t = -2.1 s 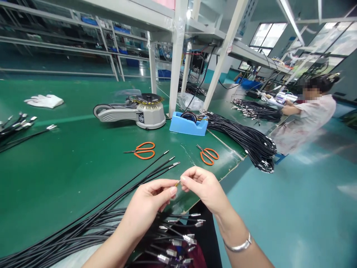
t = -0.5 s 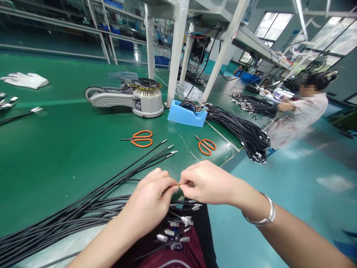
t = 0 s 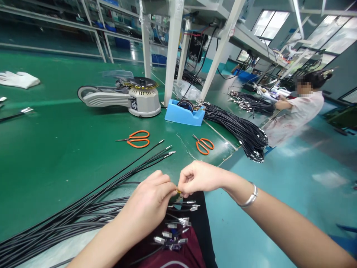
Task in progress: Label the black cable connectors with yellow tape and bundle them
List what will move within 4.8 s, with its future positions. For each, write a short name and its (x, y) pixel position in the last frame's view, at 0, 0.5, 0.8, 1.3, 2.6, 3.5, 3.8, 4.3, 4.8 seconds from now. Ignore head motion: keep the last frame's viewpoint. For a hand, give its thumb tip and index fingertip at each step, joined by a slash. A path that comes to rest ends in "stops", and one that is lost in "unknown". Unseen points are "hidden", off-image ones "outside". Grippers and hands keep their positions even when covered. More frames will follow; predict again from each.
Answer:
black cable with metal connector: (175, 191) (175, 191) (176, 191) (179, 191) (161, 167) (163, 165) (155, 159) (159, 162) (155, 158)
yellow tape piece: (178, 192) (179, 192) (180, 192) (183, 192) (165, 167) (169, 167) (189, 163) (195, 171) (202, 163)
left hand: (173, 189)/(177, 199) (171, 189)/(176, 198) (171, 189)/(177, 198) (173, 189)/(180, 195) (167, 169)/(167, 174) (164, 169)/(166, 168) (155, 163)/(156, 161) (163, 168)/(160, 165) (159, 164)/(156, 161)
right hand: (185, 193)/(183, 195) (183, 192)/(183, 195) (183, 194)/(184, 196) (186, 192)/(185, 195) (178, 168)/(172, 177) (172, 170)/(170, 172) (195, 166)/(189, 166) (194, 168)/(196, 172) (205, 163)/(203, 165)

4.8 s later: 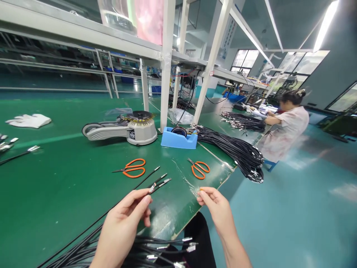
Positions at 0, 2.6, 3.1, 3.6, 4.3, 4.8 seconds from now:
black cable with metal connector: (150, 191) hidden hidden (149, 201) (155, 208) (154, 209)
yellow tape piece: (199, 191) hidden hidden hidden (185, 181) (185, 181)
yellow tape piece: hidden hidden hidden (171, 174) (159, 215) (158, 213)
right hand: (201, 192)/(200, 193) (144, 110)/(147, 109) (143, 106)/(146, 108) (178, 181)/(173, 175) (161, 246)/(162, 216) (162, 246)/(162, 216)

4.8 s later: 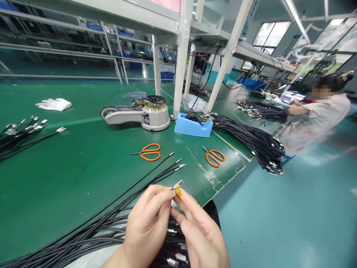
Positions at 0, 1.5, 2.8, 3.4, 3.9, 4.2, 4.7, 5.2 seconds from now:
black cable with metal connector: (173, 188) (173, 186) (175, 188) (173, 190) (174, 189) (174, 190) (174, 195) (170, 213)
yellow tape piece: (178, 192) (177, 190) (177, 189) (176, 188) (175, 187) (176, 187) (176, 193) (172, 212)
left hand: (169, 200)/(178, 197) (168, 198)/(175, 190) (176, 194)/(176, 197) (177, 191)/(176, 199) (174, 191)/(175, 202) (176, 191)/(176, 204) (175, 195)/(169, 214) (174, 212)/(170, 230)
right hand: (184, 221)/(182, 195) (180, 215)/(178, 192) (182, 192)/(180, 197) (181, 191)/(178, 196) (180, 190)/(178, 195) (181, 190)/(177, 195) (180, 195)/(180, 201) (173, 208)/(172, 211)

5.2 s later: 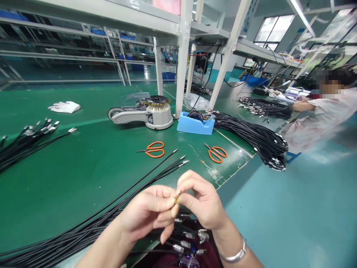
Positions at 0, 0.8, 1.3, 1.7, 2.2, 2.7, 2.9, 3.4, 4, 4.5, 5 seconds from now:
black cable with metal connector: (175, 200) (173, 180) (186, 186) (184, 193) (196, 192) (200, 191) (200, 192) (200, 192) (200, 190) (202, 193) (203, 195)
yellow tape piece: (176, 199) (175, 177) (191, 182) (199, 186) (202, 190) (204, 190) (204, 190) (204, 190) (204, 190) (207, 193) (206, 195)
left hand: (177, 199)/(174, 215) (176, 183)/(178, 192) (189, 192)/(191, 190) (179, 201)/(181, 194) (196, 196)/(194, 204) (202, 192)/(199, 201) (202, 192)/(199, 200) (203, 190)/(197, 199) (202, 190)/(198, 198) (206, 192)/(200, 202) (204, 194)/(200, 202)
right hand: (177, 196)/(176, 199) (180, 170)/(176, 174) (196, 180)/(190, 176) (202, 183)/(204, 187) (207, 187)/(207, 192) (207, 186)/(208, 192) (207, 186)/(208, 192) (207, 187)/(208, 194) (207, 188)/(207, 195) (211, 190)/(213, 198) (209, 193)/(210, 200)

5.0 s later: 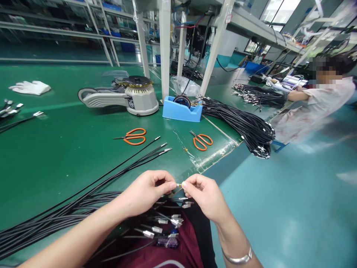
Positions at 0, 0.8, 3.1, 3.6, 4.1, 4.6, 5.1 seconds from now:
black cable with metal connector: (177, 185) (178, 186) hidden hidden (143, 150) (150, 157) (149, 158)
yellow tape piece: hidden hidden hidden hidden (162, 103) (152, 163) (151, 162)
left hand: (177, 184)/(173, 192) (180, 187)/(178, 199) unknown
right hand: (183, 183)/(184, 190) (183, 184)/(185, 192) (151, 87)/(152, 91) (148, 78)/(150, 81) (163, 101)/(159, 104) (154, 181)/(155, 165) (153, 181)/(154, 165)

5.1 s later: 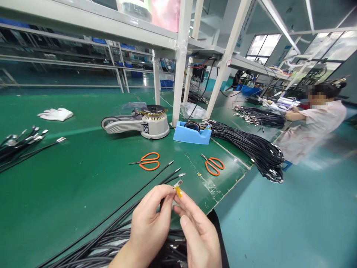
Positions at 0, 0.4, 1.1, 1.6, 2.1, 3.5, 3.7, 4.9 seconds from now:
black cable with metal connector: (175, 187) (174, 187) (174, 186) (174, 186) (173, 184) (174, 190) (175, 191) (174, 195)
left hand: (171, 196)/(175, 194) (170, 195)/(177, 195) (169, 196)/(176, 196) (169, 195)/(176, 196) (171, 192)/(176, 184) (173, 195)/(174, 196) (175, 194)/(175, 197) (176, 196)/(174, 210)
right hand: (184, 214)/(180, 195) (184, 214)/(180, 194) (184, 210)/(179, 194) (183, 211)/(178, 194) (182, 207)/(177, 191) (182, 195)/(180, 200) stops

